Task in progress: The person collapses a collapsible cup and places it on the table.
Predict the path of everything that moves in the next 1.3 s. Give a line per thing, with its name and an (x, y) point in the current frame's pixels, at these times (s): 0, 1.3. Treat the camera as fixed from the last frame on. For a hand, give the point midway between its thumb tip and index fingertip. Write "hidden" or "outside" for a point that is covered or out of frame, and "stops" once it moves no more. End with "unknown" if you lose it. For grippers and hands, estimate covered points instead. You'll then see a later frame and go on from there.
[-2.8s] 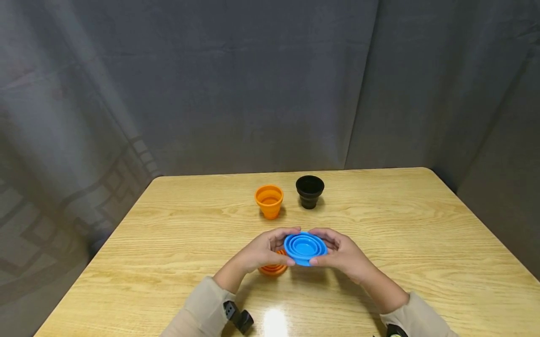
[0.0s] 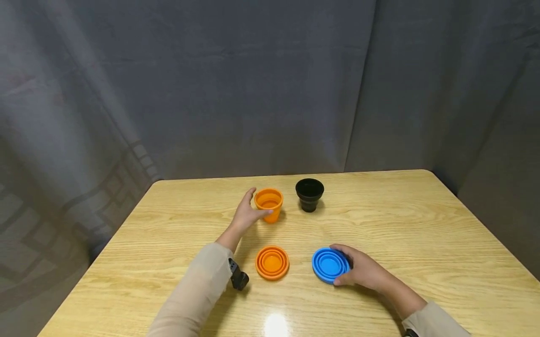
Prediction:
orange collapsible cup: (269, 204) (275, 215)
left hand: (266, 200) (275, 207)
right hand: (335, 266) (319, 235)

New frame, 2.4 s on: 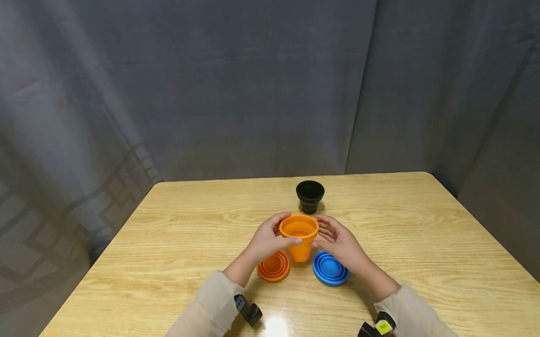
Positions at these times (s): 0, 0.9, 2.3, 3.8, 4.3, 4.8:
orange collapsible cup: (300, 236) (304, 254) (303, 261) (301, 245) (301, 250) (303, 256)
left hand: (299, 226) (301, 237) (296, 251) (294, 240) (293, 247) (299, 252)
right hand: (316, 230) (320, 247) (318, 257) (317, 244) (316, 250) (315, 255)

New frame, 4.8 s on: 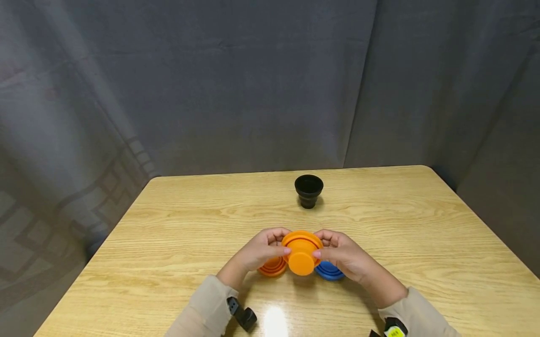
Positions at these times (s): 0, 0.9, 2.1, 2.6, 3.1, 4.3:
right hand: (314, 251) (313, 247) (313, 242) (312, 241) (312, 241) (316, 240)

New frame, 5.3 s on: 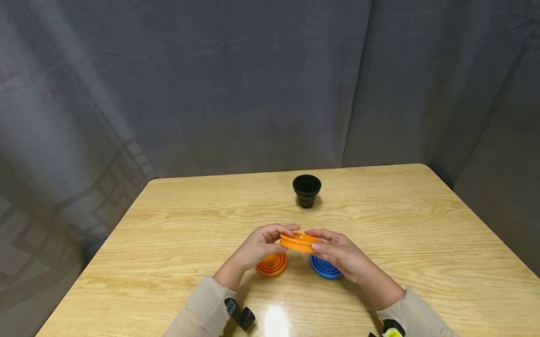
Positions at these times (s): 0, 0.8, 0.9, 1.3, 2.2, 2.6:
orange collapsible cup: (300, 242) (301, 238) (300, 237) (297, 236) (268, 236) (247, 239)
left hand: (294, 245) (298, 237) (298, 237) (300, 235) (270, 236) (250, 239)
right hand: (312, 239) (313, 237) (312, 236) (309, 235) (320, 217) (326, 205)

